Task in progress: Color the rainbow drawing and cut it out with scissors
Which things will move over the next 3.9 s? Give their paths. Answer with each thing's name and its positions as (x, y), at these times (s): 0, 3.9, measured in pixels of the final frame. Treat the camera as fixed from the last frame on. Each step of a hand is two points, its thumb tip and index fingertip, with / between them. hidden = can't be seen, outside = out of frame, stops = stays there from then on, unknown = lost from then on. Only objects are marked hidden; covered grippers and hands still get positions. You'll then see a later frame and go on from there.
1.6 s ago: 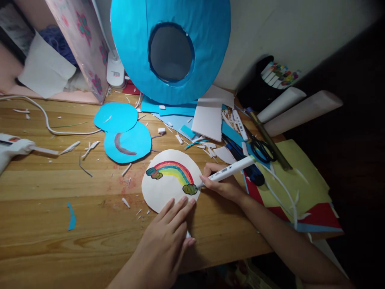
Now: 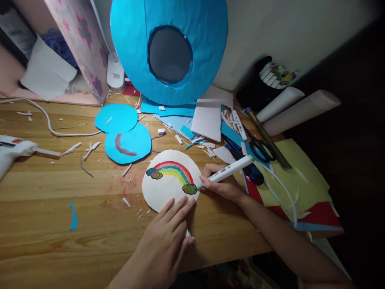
left hand: (188, 235)/(199, 213) (122, 237)/(126, 230)
right hand: (198, 178)/(210, 184) (299, 45)/(310, 35)

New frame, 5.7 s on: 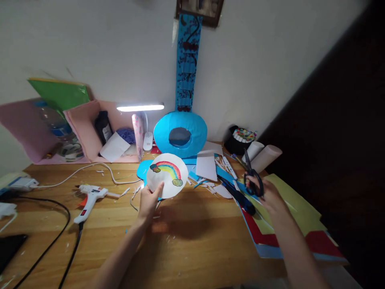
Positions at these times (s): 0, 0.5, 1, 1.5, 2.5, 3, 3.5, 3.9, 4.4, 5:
white paper circle with rainbow drawing: (167, 175) (158, 173) (163, 176) (164, 176) (163, 177) (165, 178) (164, 177) (165, 177) (164, 177) (167, 179)
black scissors: (251, 174) (185, 208) (184, 212) (185, 210) (187, 209) (187, 210) (187, 210) (186, 212) (185, 213) (189, 210)
left hand: (162, 181)/(162, 181) (154, 182)/(151, 181) (160, 185)/(156, 182) (162, 186)/(159, 183) (161, 185)/(159, 184) (160, 184)/(158, 183) (157, 181)/(156, 181) (157, 182)/(157, 185) (156, 182)/(155, 183) (163, 186)/(163, 184)
right hand: (245, 176)/(243, 176) (192, 205)/(175, 210) (187, 205)/(174, 216) (191, 204)/(173, 214) (187, 205)/(179, 215) (190, 205)/(179, 217) (188, 208)/(181, 219) (191, 210)/(179, 220) (188, 213)/(180, 221) (196, 206)/(182, 221)

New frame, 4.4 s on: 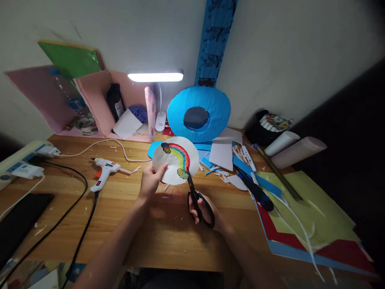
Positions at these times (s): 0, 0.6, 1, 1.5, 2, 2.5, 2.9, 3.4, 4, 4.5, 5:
white paper circle with rainbow drawing: (175, 160) (178, 162) (180, 164) (178, 161) (179, 164) (180, 164) (180, 164) (182, 165) (180, 162) (181, 163) (172, 158)
left hand: (166, 164)/(166, 165) (174, 169)/(173, 167) (180, 172)/(177, 168) (175, 170)/(173, 166) (175, 173)/(175, 173) (176, 173)/(176, 171) (176, 172)/(176, 171) (178, 173)/(177, 173) (173, 168)/(173, 168) (175, 168)/(174, 168) (169, 166)/(168, 166)
right hand: (199, 200)/(189, 205) (209, 194)/(191, 206) (206, 192)/(195, 203) (201, 192)/(194, 199) (206, 192)/(193, 202) (205, 192)/(194, 202) (209, 193)/(192, 203) (209, 193)/(192, 202) (211, 194)/(190, 203) (209, 189)/(188, 199) (207, 191)/(187, 202)

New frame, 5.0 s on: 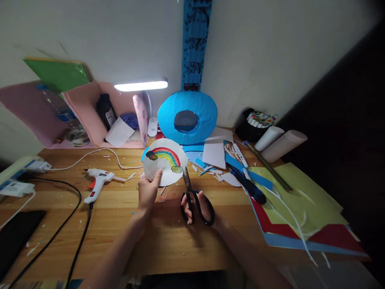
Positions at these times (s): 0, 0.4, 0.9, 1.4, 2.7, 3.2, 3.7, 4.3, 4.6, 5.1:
white paper circle with rainbow drawing: (165, 162) (174, 167) (177, 169) (177, 169) (173, 168) (175, 172) stops
left hand: (162, 170)/(161, 170) (170, 174)/(170, 177) (173, 177)/(173, 178) (173, 176)/(174, 177) (167, 173)/(166, 178) (167, 175)/(167, 177) (166, 174)/(165, 178) stops
right hand: (200, 191)/(182, 204) (203, 189)/(184, 200) (205, 190)/(188, 201) (205, 192)/(191, 205) (200, 195)/(192, 205) (206, 193)/(188, 204) (200, 194)/(190, 203) (203, 191)/(185, 202) (201, 191)/(187, 202) (197, 192)/(190, 202)

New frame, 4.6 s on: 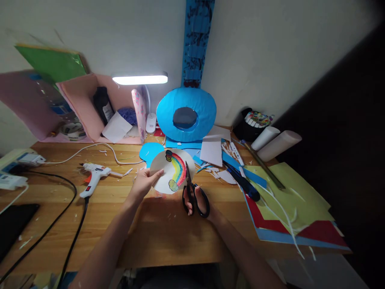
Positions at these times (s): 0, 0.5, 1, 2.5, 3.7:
black scissors: (192, 192) (191, 192) (192, 192) hidden (194, 182)
left hand: (163, 170)/(162, 175) (162, 169)/(161, 173) (162, 167)/(161, 173) (174, 177)/(172, 179) (171, 171)/(172, 177)

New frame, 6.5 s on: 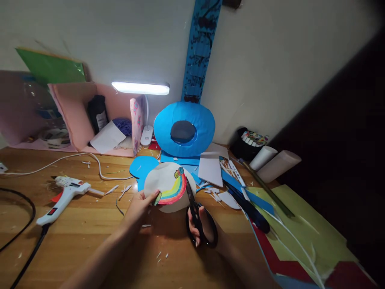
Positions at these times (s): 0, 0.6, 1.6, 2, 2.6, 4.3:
white paper circle with rainbow drawing: (170, 186) (171, 188) (169, 189) (169, 188) (175, 193) (171, 192)
left hand: (164, 191)/(162, 196) (167, 193)/(164, 197) (164, 195)/(158, 201) (166, 196)/(158, 201) (174, 205)/(170, 211) (167, 196)/(164, 200)
right hand: (201, 207)/(188, 220) (202, 207)/(189, 220) (207, 208)/(189, 220) (202, 208)/(191, 223) (208, 203)/(193, 222) (208, 205)/(192, 225)

